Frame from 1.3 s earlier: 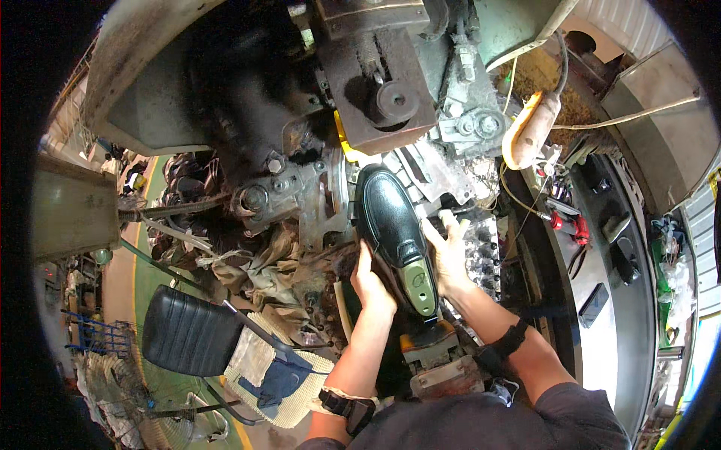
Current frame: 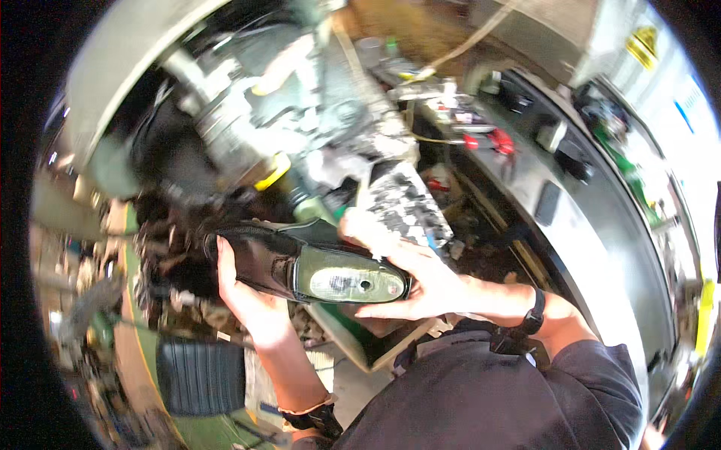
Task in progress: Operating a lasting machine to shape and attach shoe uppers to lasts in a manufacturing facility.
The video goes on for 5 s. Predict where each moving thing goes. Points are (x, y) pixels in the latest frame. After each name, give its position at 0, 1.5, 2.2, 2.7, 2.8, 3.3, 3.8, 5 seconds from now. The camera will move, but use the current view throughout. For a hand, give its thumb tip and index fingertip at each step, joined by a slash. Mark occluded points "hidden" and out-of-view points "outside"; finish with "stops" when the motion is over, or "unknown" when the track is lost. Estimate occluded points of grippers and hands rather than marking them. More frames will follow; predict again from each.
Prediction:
black loafer on green last: (306, 264) (664, 337) (664, 337) (664, 337) (664, 337) (664, 337) (664, 337) hidden
black leather shoe upper: (575, 161) (575, 161) (578, 279) (589, 287) (590, 287) (539, 267) (536, 284) (432, 231)
green shoe last with white insole: (551, 135) (551, 135) (558, 148) (587, 223) (588, 247) (577, 282) (567, 301) (490, 274)
left hand: (219, 246)/(234, 224) (520, 199)/(520, 170) (554, 167)/(555, 146) (571, 250)/(583, 250) (571, 283)/(580, 283) (576, 228)/(571, 231) (574, 244)/(564, 242) (431, 169)/(416, 176)
right hand: (369, 317)/(357, 246) (594, 311)/(596, 310) (598, 303)/(590, 298) (603, 313)/(598, 304) (607, 313)/(601, 304) (559, 302)/(571, 291) (556, 311)/(575, 298) (494, 219)/(490, 203)

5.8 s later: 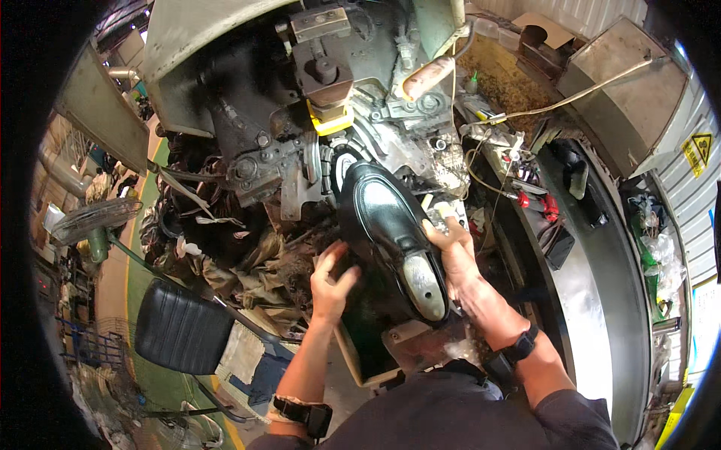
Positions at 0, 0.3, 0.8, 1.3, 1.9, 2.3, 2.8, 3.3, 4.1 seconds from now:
black leather shoe upper: (385, 223) (361, 196) (357, 185) (358, 192) (354, 182) (356, 189) stops
green shoe last with white insole: (421, 283) (382, 244) (374, 227) (375, 238) (369, 223) (372, 233) stops
left hand: (358, 266)/(345, 242) (341, 218)/(353, 217) (340, 213)/(355, 205) (341, 225)/(351, 219) (335, 214)/(351, 204) (336, 217)/(348, 212) (337, 217)/(348, 212) (382, 285)/(371, 273) (292, 243)/(305, 231)
right hand: (426, 223)/(433, 210) (396, 199)/(404, 188) (391, 197)/(404, 188) (391, 201)/(403, 190) (391, 198)/(396, 194) (390, 198)/(406, 189) (387, 189)/(409, 193) (441, 194)/(439, 192) (419, 350)/(441, 288)

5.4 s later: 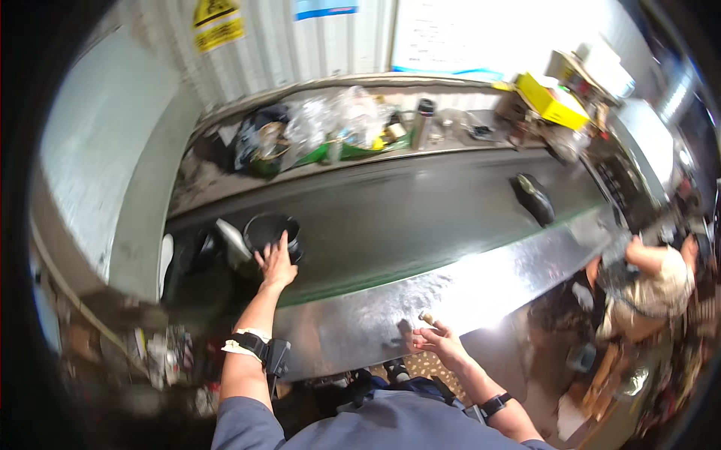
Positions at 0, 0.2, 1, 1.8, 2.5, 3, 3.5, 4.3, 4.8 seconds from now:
black leather shoe upper: (273, 237) (350, 277) (408, 293) (378, 334) (388, 339) (380, 354) (299, 448) outside outside
green shoe last with white insole: (233, 244) (233, 244) (272, 262) (405, 362) (414, 367) (415, 380) outside outside outside
left hand: (299, 269)/(288, 235) (349, 266)/(354, 247) (277, 296)/(270, 271) (344, 295)/(354, 300) (372, 312)/(350, 310) (358, 324)/(345, 333) (246, 447)/(248, 448) outside outside
right hand: (425, 329)/(426, 320) (442, 326)/(447, 316) (445, 314)/(445, 305) (420, 376)/(413, 363) (416, 382)/(417, 352) (408, 358)/(414, 327) (306, 445)/(296, 431) outside outside

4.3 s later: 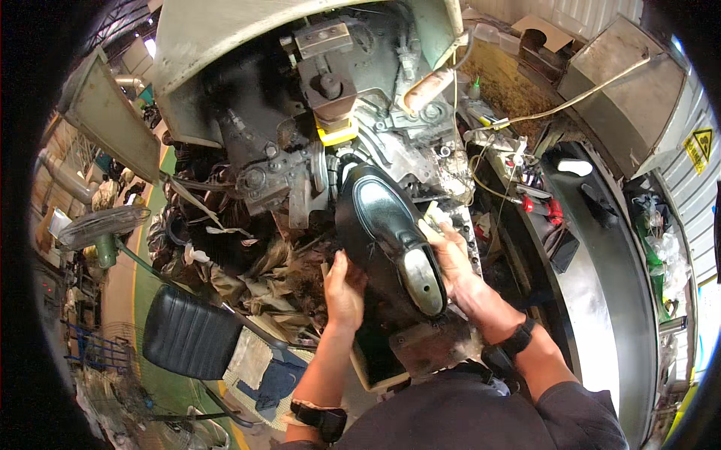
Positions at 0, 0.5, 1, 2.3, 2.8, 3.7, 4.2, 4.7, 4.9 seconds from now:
black leather shoe upper: hidden hidden hidden hidden hidden hidden (292, 327) (487, 273) (534, 306)
green shoe last with white insole: hidden hidden hidden hidden hidden hidden (338, 359) (512, 308) (558, 310)
black leather shoe upper: (380, 225) (361, 196) (362, 196) (362, 195) (370, 207) stops
green shoe last with white insole: (420, 280) (387, 244) (388, 251) stops
left hand: (338, 255)/(352, 243) (345, 218)/(358, 216) (345, 223)/(357, 219) (346, 228)/(364, 220) (307, 323)/(314, 326) (385, 323)/(377, 309) (237, 313)/(254, 288) (458, 231)/(468, 232) (532, 271)/(529, 277)
right hand: (423, 225)/(427, 213) (397, 206)/(407, 196) (397, 208)/(409, 197) (400, 218)/(382, 225) (513, 231)/(504, 231) (509, 254)/(504, 253) (424, 344)/(422, 303) (516, 337)/(540, 287) (570, 325)/(567, 314)

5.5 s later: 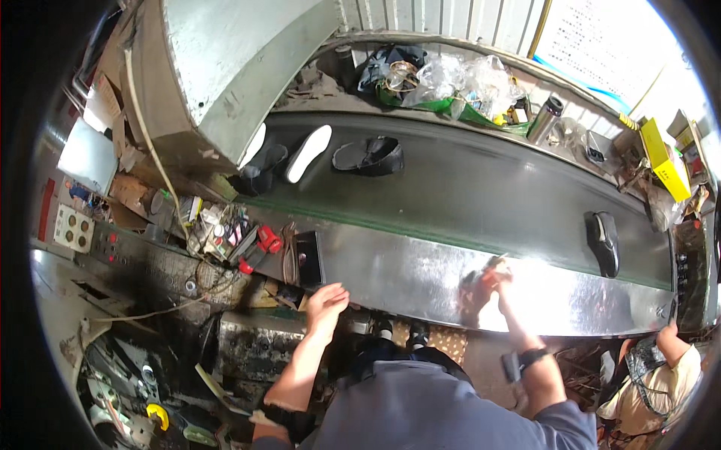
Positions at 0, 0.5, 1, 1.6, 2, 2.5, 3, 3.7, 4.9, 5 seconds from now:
black leather shoe upper: (368, 156) (375, 158) (452, 250) (484, 263) (464, 287) (420, 267) (431, 300) (349, 335) (173, 423) (172, 418)
green shoe last with white insole: (309, 154) (309, 154) (322, 152) (392, 221) (424, 275) (429, 302) (443, 336) (378, 383) (201, 436) (200, 431)
left hand: (346, 300)/(339, 285) (391, 187)/(393, 157) (316, 177)/(302, 159) (385, 259)/(400, 248) (428, 272)/(434, 278) (410, 223)/(406, 225) (431, 270)/(412, 262) (329, 293)/(317, 297) (190, 429)/(192, 420) (190, 425)/(193, 417)
right hand: (498, 278)/(495, 272) (478, 286)/(493, 283) (478, 283)/(484, 270) (510, 297)/(498, 290) (487, 310)/(494, 296) (416, 318)/(438, 299) (432, 352)/(448, 324) (372, 325)/(374, 299) (186, 399)/(185, 382) (188, 395)/(188, 378)

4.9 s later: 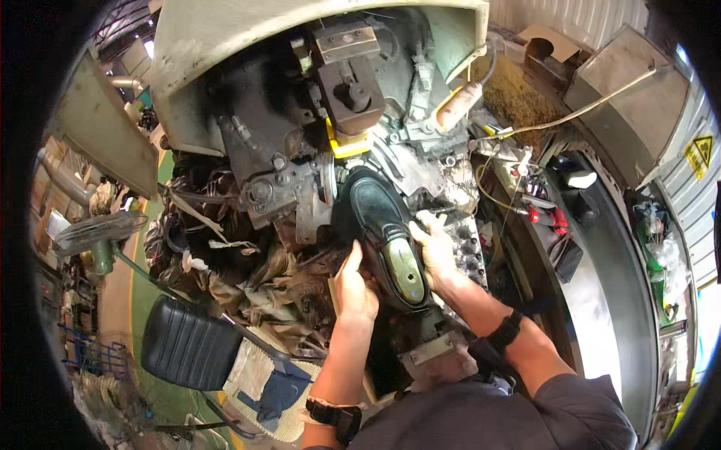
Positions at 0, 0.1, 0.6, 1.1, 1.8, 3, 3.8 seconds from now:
black leather shoe upper: hidden hidden hidden hidden (386, 354) (614, 344) (657, 397)
green shoe last with white insole: hidden hidden hidden hidden hidden (614, 360) (661, 389)
black leather shoe upper: (581, 206) (581, 206) (581, 206) (581, 206) (581, 206) (581, 206) (597, 232)
left hand: (354, 242)/(366, 239) (352, 238)/(365, 237) (355, 243)/(365, 237) (352, 244)/(365, 242) (397, 362)/(386, 340) (564, 325)/(564, 312) (593, 246)/(600, 240)
right hand: (408, 221)/(415, 209) (407, 220)/(416, 209) (407, 223)/(413, 211) (406, 219)/(421, 207) (445, 222)/(447, 210) (618, 358)/(611, 353) (586, 369)/(587, 369)

